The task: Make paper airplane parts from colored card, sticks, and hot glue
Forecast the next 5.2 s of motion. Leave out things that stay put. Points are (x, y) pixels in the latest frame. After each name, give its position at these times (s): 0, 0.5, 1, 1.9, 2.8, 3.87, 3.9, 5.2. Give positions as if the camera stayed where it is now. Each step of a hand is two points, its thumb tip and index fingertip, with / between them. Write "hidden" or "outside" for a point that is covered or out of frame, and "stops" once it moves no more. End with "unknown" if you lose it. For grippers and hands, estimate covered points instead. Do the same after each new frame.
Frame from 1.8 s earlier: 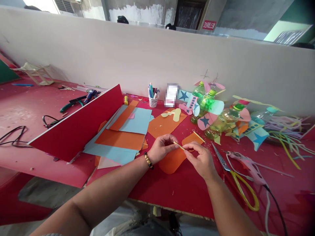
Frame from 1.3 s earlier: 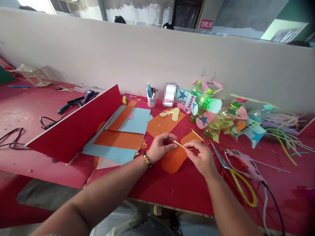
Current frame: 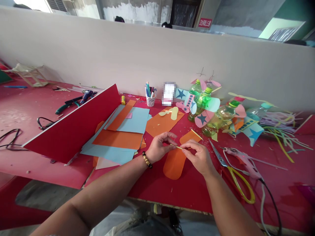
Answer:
orange card wing with stick: (175, 163) (175, 161) (186, 144) (184, 145) (184, 145) (184, 145) (184, 144) (167, 167)
left hand: (177, 147)/(175, 138) (173, 141)/(169, 128) (172, 138)/(169, 135) (173, 137)/(170, 145) (177, 144)/(176, 150) (185, 168)/(184, 170) (185, 166)/(183, 169) (178, 149)/(177, 151)
right hand: (184, 149)/(181, 149) (185, 149)/(183, 146) (200, 140)/(199, 135) (190, 141)/(187, 139) (196, 139)/(195, 137) (196, 140)/(195, 139) (195, 140)/(195, 140) (179, 153)/(179, 157)

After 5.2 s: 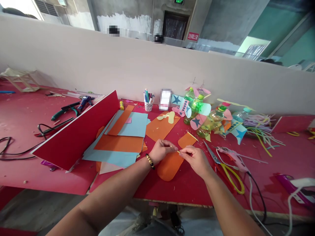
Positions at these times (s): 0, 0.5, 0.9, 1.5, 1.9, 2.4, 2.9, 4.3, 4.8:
orange card wing with stick: (170, 166) (173, 157) (172, 153) (169, 147) (176, 161) (171, 169) (171, 171) (168, 159) (167, 158)
orange card wing with stick: (187, 140) (186, 141) (187, 144) (184, 155) (178, 149) (177, 149) (184, 146) (186, 165) (183, 167)
left hand: (179, 149)/(178, 151) (174, 140)/(175, 141) (172, 138)/(173, 138) (172, 140)/(173, 135) (179, 149)/(178, 137) (179, 151)/(178, 145) (176, 163)/(172, 155) (169, 170)/(169, 158) (177, 174)/(173, 158)
right hand: (180, 153)/(180, 156) (193, 137)/(190, 136) (191, 136)/(188, 135) (191, 146)/(190, 144) (186, 149)/(185, 144) (186, 146)/(183, 139) (193, 141)/(193, 139) (189, 152)/(188, 150) (184, 152)/(181, 149)

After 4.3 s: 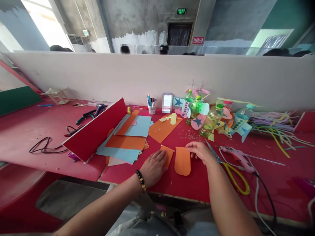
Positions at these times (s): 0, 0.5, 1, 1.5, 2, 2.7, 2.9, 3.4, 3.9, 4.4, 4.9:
yellow card propeller with stick: (173, 119) (173, 119) (173, 119) (173, 119) (173, 119) (173, 119) (173, 119) (174, 120) (181, 129) (180, 138) (183, 144)
left hand: (167, 166)/(168, 155) (174, 169)/(172, 155) (176, 171)/(175, 157) (176, 171)/(175, 157) (175, 171)/(175, 158) (166, 138)/(167, 131) (167, 119)/(167, 115) (174, 117)/(174, 115) (179, 126)/(177, 126) (148, 132)/(148, 132) (138, 170)/(142, 162)
right hand: (188, 149)/(187, 148) (183, 150)/(180, 147) (179, 151)/(174, 148) (179, 151)/(174, 148) (184, 149)/(176, 147) (186, 144)/(182, 142) (187, 143)/(182, 141) (187, 141)/(183, 138) (185, 136)/(185, 132) (182, 141)/(181, 139) (188, 144)/(186, 140)

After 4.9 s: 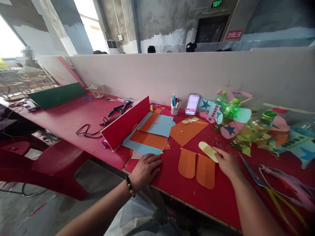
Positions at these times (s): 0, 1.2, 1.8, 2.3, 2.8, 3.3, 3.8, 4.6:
stack of colored card sheets: (149, 136) (149, 136) (150, 134) (150, 136) (150, 134) (150, 133) (150, 133) (153, 131)
left hand: (159, 168)/(164, 162) (159, 155)/(161, 153) (159, 150)/(159, 152) (159, 159)/(162, 154) (156, 154)/(161, 150) (161, 151)/(162, 149) (160, 148)/(161, 149) (158, 148)/(160, 151)
right hand: (216, 154)/(213, 148) (220, 153)/(220, 149) (222, 153)/(220, 148) stops

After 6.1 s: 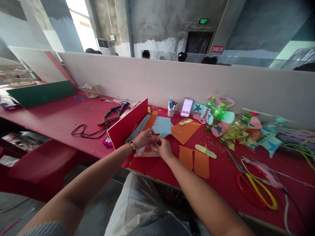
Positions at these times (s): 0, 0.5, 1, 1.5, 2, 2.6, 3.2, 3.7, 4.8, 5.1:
yellow card strip: (231, 146) (231, 146) (231, 146) (247, 149) (218, 163) (201, 170) (206, 159) (205, 159) (200, 157) (200, 157)
small rectangular yellow card scrap: (154, 148) (164, 150) stops
left hand: (156, 141)/(154, 136) (146, 144)/(150, 142) (144, 152)/(146, 148) (146, 153)/(147, 148) (220, 163)/(214, 165) (198, 168)/(195, 172) (205, 174)/(208, 168) (211, 182)/(208, 167) (160, 158)/(159, 146) (149, 150)/(155, 144)
right hand: (156, 144)/(156, 144) (165, 148)/(165, 147) (236, 153)/(232, 153) (251, 148)/(248, 148) (225, 163)/(225, 161) (207, 169)/(209, 172) (212, 160)/(211, 164) (231, 174)/(229, 173) (203, 163)/(201, 155) (203, 165)/(201, 158)

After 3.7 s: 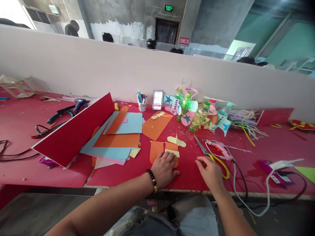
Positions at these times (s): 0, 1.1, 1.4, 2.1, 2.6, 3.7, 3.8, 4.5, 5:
stack of colored card sheets: (117, 138) (117, 138) (116, 137) (113, 127) (112, 123) (111, 121) stops
yellow card strip: (173, 153) (164, 156) stops
curved yellow card offcut: hidden hidden hidden (127, 132) (127, 132) (134, 136) (132, 136) (111, 145) (111, 145)
rounded yellow card piece: hidden hidden hidden hidden hidden (122, 128) (122, 128) (124, 128) (133, 133)
left hand: (180, 174)/(178, 158) (127, 164)/(126, 149) (114, 156)/(121, 147) (99, 136)/(104, 132) (93, 138)/(98, 135) (89, 135)/(95, 127) stops
right hand: (197, 160)/(196, 159) (174, 156)/(172, 148) (174, 158)/(171, 151) (171, 157)/(168, 150) (129, 143)/(127, 140) (134, 132)/(136, 132) (133, 130)/(136, 134) (125, 132)/(123, 125) (137, 131)/(133, 133)

